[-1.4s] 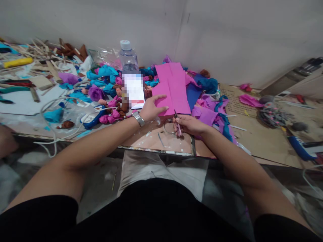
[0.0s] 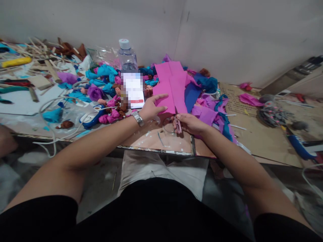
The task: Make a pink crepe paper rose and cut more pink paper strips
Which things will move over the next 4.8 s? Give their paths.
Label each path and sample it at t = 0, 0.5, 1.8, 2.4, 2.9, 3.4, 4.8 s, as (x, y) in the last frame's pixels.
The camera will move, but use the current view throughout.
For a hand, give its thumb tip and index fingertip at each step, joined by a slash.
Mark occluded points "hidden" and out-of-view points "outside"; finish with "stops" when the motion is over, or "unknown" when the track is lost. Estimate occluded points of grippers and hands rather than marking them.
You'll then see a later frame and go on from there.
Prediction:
pink crepe paper sheet: (171, 89) (171, 88) (174, 95) (177, 99) (176, 100) (174, 94) (176, 95)
small pink-handled scissors: (178, 123) (177, 123) (196, 107) (204, 103) (202, 105) (200, 105) (204, 103)
left hand: (167, 108)/(168, 95) (167, 106)/(168, 90) (167, 98)/(160, 107) (169, 100)/(166, 104) (167, 97)/(168, 102) (166, 97)/(165, 98) (169, 99)/(165, 103)
right hand: (175, 116)/(173, 120) (176, 117)/(173, 120) (184, 107)/(186, 105) (197, 99)/(197, 104) (187, 104)/(190, 103) (185, 107)/(187, 103) (193, 105)/(192, 102)

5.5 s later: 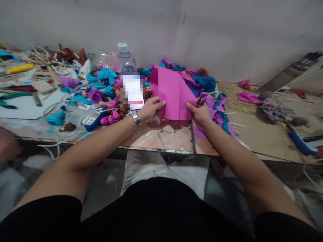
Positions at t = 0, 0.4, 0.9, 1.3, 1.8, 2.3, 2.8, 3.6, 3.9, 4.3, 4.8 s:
pink crepe paper sheet: (173, 94) (172, 96) (172, 93) (172, 93) (167, 88) (164, 88) (162, 87) (163, 88) stops
small pink-handled scissors: (200, 103) (197, 106) (197, 103) (197, 103) (193, 112) (188, 107) (177, 126) stops
left hand: (168, 101)/(166, 103) (172, 110)/(172, 106) (168, 102)/(166, 105) (166, 102)/(166, 104) (159, 95)/(163, 96) (158, 95)/(162, 96) (156, 91)/(162, 93) (159, 92)/(164, 94) stops
right hand: (186, 104)/(188, 105) (183, 105)/(185, 104) (184, 104)/(186, 105) (184, 105)/(186, 105) (197, 95)/(190, 97) (181, 108)/(180, 105) (177, 125)/(173, 123) (175, 123)/(171, 122) (175, 123)/(170, 122) (174, 125)/(172, 123) (173, 125)/(172, 124)

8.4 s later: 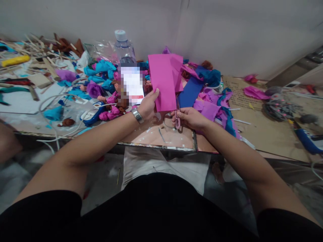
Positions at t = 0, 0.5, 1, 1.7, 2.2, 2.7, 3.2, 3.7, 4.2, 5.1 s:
left hand: (159, 87)/(165, 90) (160, 86)/(165, 91) (160, 88)/(166, 92) (162, 88)/(168, 92) (164, 90)/(167, 94) (166, 93)/(168, 95) (171, 101)/(168, 99) (172, 103)/(168, 100) (172, 102)/(168, 100) (171, 100)/(168, 99)
right hand: (175, 113)/(172, 116) (175, 114)/(173, 116) (175, 112)/(172, 115) (179, 110)/(177, 115) (178, 108)/(177, 114) (177, 106)/(177, 114) (178, 106)/(179, 112) (178, 107)/(178, 114) (176, 106)/(178, 114) (178, 108)/(178, 115)

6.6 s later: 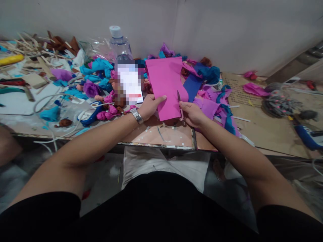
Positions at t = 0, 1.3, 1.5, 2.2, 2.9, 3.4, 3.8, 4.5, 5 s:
pink crepe paper sheet: (166, 88) (166, 89) (166, 91) (166, 93) (166, 94) (166, 95) stops
left hand: (168, 96)/(165, 102) (164, 90)/(164, 96) (165, 92)/(164, 96) (166, 94)/(165, 99) (167, 95)/(166, 99) (168, 96)/(167, 99) (165, 91)/(165, 97) (168, 98)/(167, 102) (168, 98)/(166, 101)

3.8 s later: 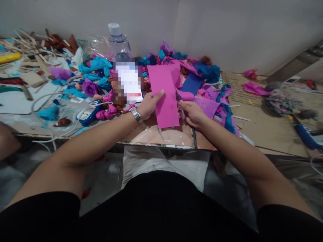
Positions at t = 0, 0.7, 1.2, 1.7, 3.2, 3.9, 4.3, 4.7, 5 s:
pink crepe paper sheet: (165, 95) (167, 97) (166, 97) (167, 97) (168, 100) stops
left hand: (165, 90)/(165, 96) (168, 97)/(166, 102) stops

